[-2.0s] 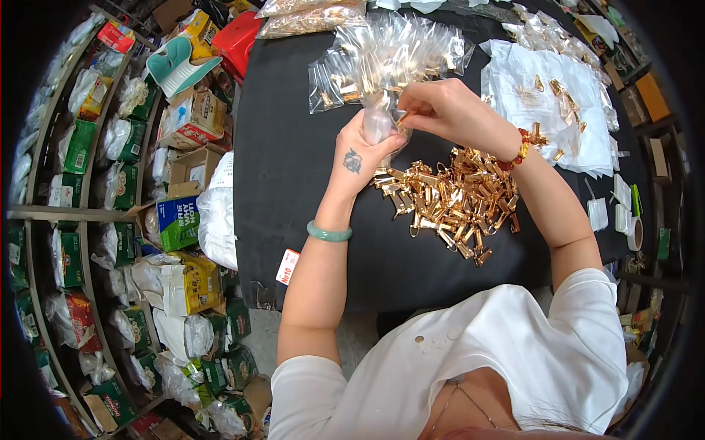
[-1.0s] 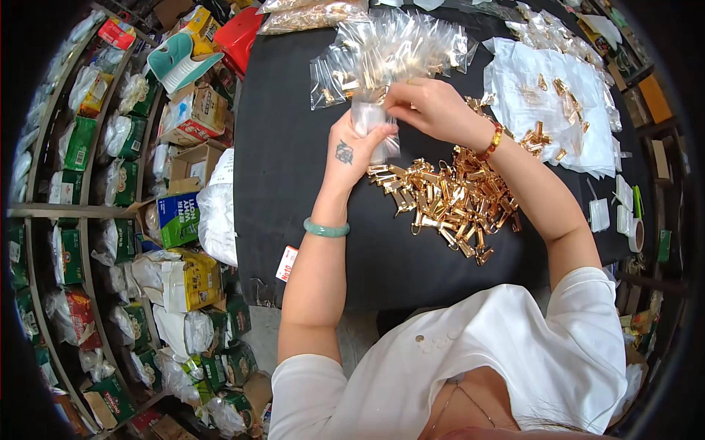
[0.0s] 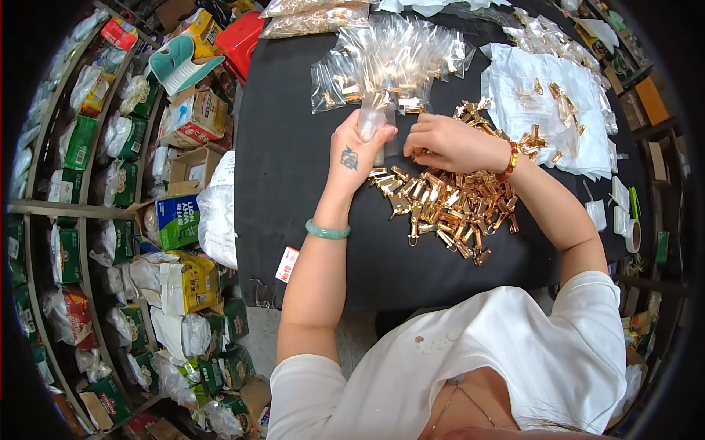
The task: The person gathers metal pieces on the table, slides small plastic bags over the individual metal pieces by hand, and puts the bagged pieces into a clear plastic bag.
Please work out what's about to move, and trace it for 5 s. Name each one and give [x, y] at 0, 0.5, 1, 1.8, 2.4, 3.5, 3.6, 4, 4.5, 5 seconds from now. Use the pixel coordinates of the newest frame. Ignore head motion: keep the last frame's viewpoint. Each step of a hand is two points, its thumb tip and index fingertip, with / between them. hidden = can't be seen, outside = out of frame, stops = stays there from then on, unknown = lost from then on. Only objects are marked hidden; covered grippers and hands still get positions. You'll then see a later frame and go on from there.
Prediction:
gold metal clip: [416, 154] [413, 109] [411, 106] [404, 131] hidden hidden hidden hidden hidden hidden
small clear plastic bag: [387, 119] [393, 126] [393, 122] [406, 133] hidden [410, 96] [410, 96] hidden hidden hidden
gold metal clip: hidden hidden hidden hidden hidden [435, 107] [423, 101] [400, 126] [420, 121] hidden
small clear plastic bag: hidden hidden hidden hidden hidden [398, 122] [400, 122] [397, 129] [419, 108] hidden
left hand: [394, 130]/[384, 122] [397, 136]/[387, 122] [398, 135]/[389, 123] [397, 142]/[386, 121] [391, 131]/[389, 115] [403, 140]/[387, 104] [402, 140]/[387, 105] [405, 141]/[392, 111] [389, 132]/[385, 115] [384, 125]/[381, 114]
right hand: [422, 163]/[421, 157] [420, 105]/[414, 95] [420, 102]/[417, 95] [407, 117]/[406, 108] [391, 103]/[397, 95] [438, 101]/[434, 95] [427, 98]/[423, 89] [401, 121]/[398, 109] [420, 81]/[422, 74] [395, 94]/[403, 82]

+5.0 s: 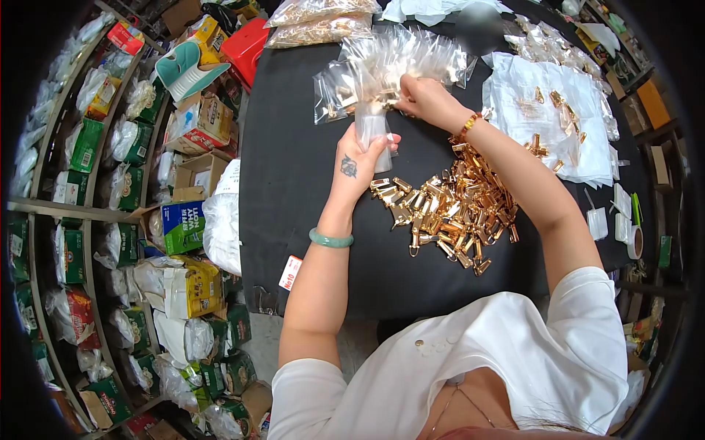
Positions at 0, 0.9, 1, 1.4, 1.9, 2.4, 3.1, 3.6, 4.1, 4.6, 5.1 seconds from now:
stack of small clear plastic bags: [372, 132] [378, 134] [378, 134] [384, 134] stops
gold metal clip: hidden hidden [459, 149] [434, 124] [410, 119] [413, 156] [417, 136] [419, 122] [419, 122] [419, 122] hidden
small clear plastic bag: hidden [395, 128] [393, 127] [400, 128] [406, 133] [411, 138] [413, 122] [414, 111] [414, 111] [414, 111] hidden
gold metal clip: hidden hidden hidden hidden hidden hidden hidden hidden [441, 131] [434, 124] [422, 114]
left hand: [386, 137]/[383, 125] [399, 143]/[391, 133] [400, 146]/[393, 134] [405, 149]/[397, 131] [410, 153]/[403, 133] [401, 149]/[391, 132] [401, 144]/[395, 134] [402, 144]/[395, 136] [407, 152]/[399, 135] stops
right hand: [397, 105]/[405, 93] [461, 150]/[460, 144] [460, 148]/[456, 142] [436, 112]/[429, 108] [412, 118]/[404, 106] [418, 112]/[417, 109] [411, 119]/[421, 114] [432, 131]/[442, 124] [443, 130]/[446, 123] [445, 123]/[439, 119] [433, 108]/[426, 105]

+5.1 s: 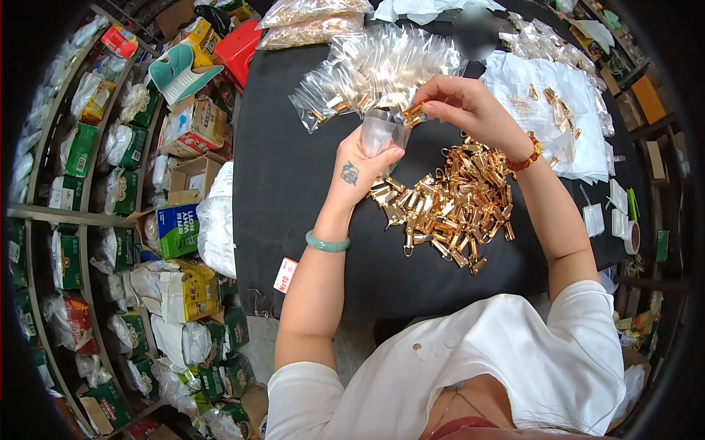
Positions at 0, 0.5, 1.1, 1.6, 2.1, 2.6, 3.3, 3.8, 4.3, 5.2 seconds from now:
stack of small clear plastic bags: [379, 135] [380, 136] [372, 134] [367, 135] [366, 134] [348, 126] [359, 131] [374, 137] [373, 134] [379, 135]
gold metal clip: [414, 112] [399, 134] [399, 130] [398, 143] [397, 155] [398, 123] [398, 145] [418, 126] hidden hidden
small clear plastic bag: [398, 132] [395, 137] [400, 152] [392, 158] [390, 159] [384, 138] [393, 136] [414, 109] hidden hidden
left hand: [403, 152]/[392, 137] [407, 156]/[398, 134] [380, 147]/[382, 133] [377, 147]/[374, 137] [385, 146]/[373, 139] [375, 130]/[361, 119] [380, 136]/[365, 121] [388, 150]/[387, 130] [389, 144]/[386, 130] [397, 143]/[393, 131]
right hand: [426, 107]/[418, 103] [405, 137]/[405, 126] [409, 119]/[408, 113] [402, 148]/[402, 131] [401, 151]/[408, 138] [403, 118]/[397, 117] [401, 120]/[405, 114] [420, 79]/[427, 73] [410, 90]/[416, 80] [397, 109]/[398, 113]

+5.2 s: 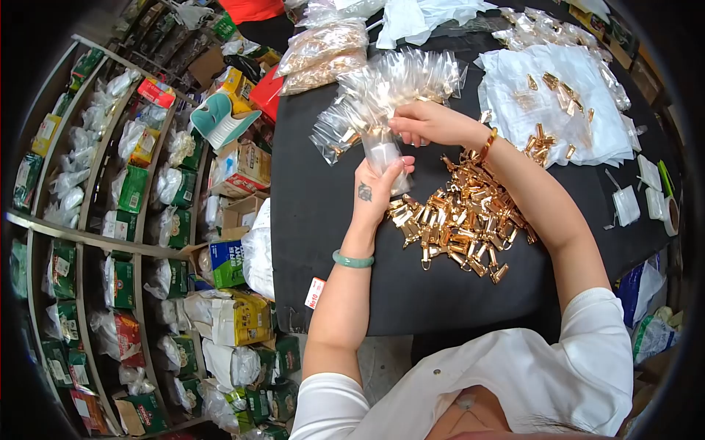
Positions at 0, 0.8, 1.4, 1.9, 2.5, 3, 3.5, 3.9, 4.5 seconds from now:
gold metal clip: hidden [418, 135] [401, 156] [425, 132] [427, 133] [427, 133] hidden hidden hidden
small clear plastic bag: hidden [402, 161] [401, 162] [420, 120] [425, 123] [425, 123] hidden hidden hidden
left hand: [400, 161]/[398, 152] [411, 169]/[402, 162] [413, 168]/[400, 154] [408, 168]/[403, 154] [412, 169]/[402, 159] [415, 170]/[403, 162] stops
right hand: [394, 131]/[398, 134] [432, 145]/[432, 140] [408, 151]/[405, 144] [410, 94]/[414, 93] [457, 132]/[458, 126] [450, 137]/[456, 134] [437, 141]/[443, 138] [429, 123]/[420, 124] [417, 130]/[417, 129]

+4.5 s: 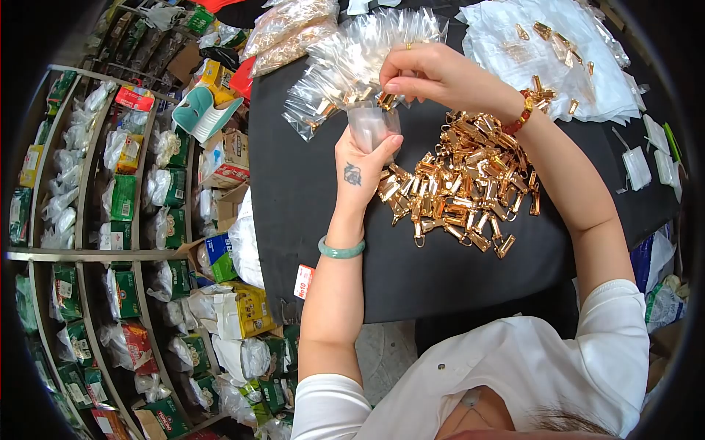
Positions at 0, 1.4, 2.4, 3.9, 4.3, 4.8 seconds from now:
gold metal clip: hidden hidden [439, 112] [389, 121] [392, 125] [401, 89]
small clear plastic bag: hidden hidden [380, 116] [393, 130] [392, 125] [388, 82]
left hand: [400, 137]/[386, 129] [378, 130]/[374, 116] [397, 135]/[384, 127] [404, 142]/[394, 126] [404, 136]/[389, 120] [378, 133]/[372, 118]
right hand: [387, 87]/[390, 87] [384, 108]/[360, 99] [452, 108]/[448, 103] [393, 116]/[385, 108] [386, 113]/[386, 108] [373, 73]/[376, 68]

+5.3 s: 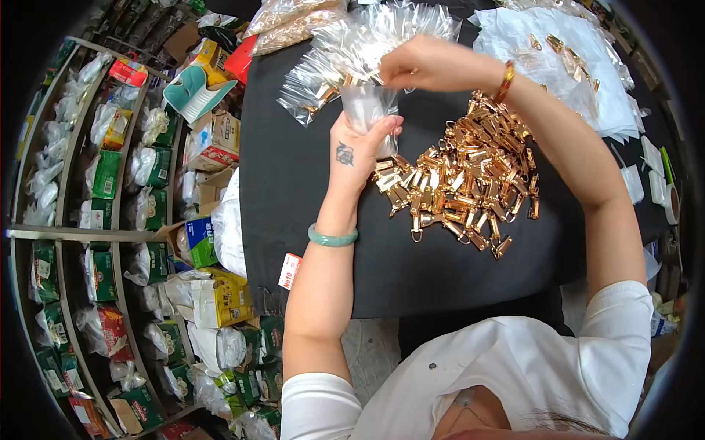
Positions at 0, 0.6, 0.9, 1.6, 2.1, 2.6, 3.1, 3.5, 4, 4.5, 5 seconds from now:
gold metal clip: hidden [431, 60] [398, 72] [421, 128] hidden hidden hidden hidden hidden hidden hidden
small clear plastic bag: [386, 102] [392, 104] [393, 105] [415, 111] hidden hidden hidden hidden hidden hidden hidden
gold metal clip: hidden hidden hidden hidden hidden [474, 101] [405, 72] [399, 74] [392, 107] [418, 90] [418, 90]
small clear plastic bag: hidden hidden hidden hidden hidden [394, 106] [397, 108] [399, 107] [398, 119] [413, 77] [415, 80]
left hand: [394, 118]/[386, 109] [403, 121]/[389, 114] [404, 124]/[389, 115] [394, 119]/[380, 103] [399, 119]/[394, 112] [406, 124]/[394, 118] [407, 126]/[394, 117] [407, 126]/[395, 114] [409, 126]/[396, 112] [396, 119]/[389, 111] [399, 121]/[392, 112]
right hand: [398, 92]/[396, 87] [439, 66]/[433, 59] [403, 66]/[394, 59] [406, 80]/[403, 75] [391, 99]/[394, 91] [477, 108]/[473, 104] [409, 77]/[407, 71] [405, 75]/[402, 63] [400, 100]/[398, 90] [418, 44]/[420, 39] [449, 107]/[458, 99]

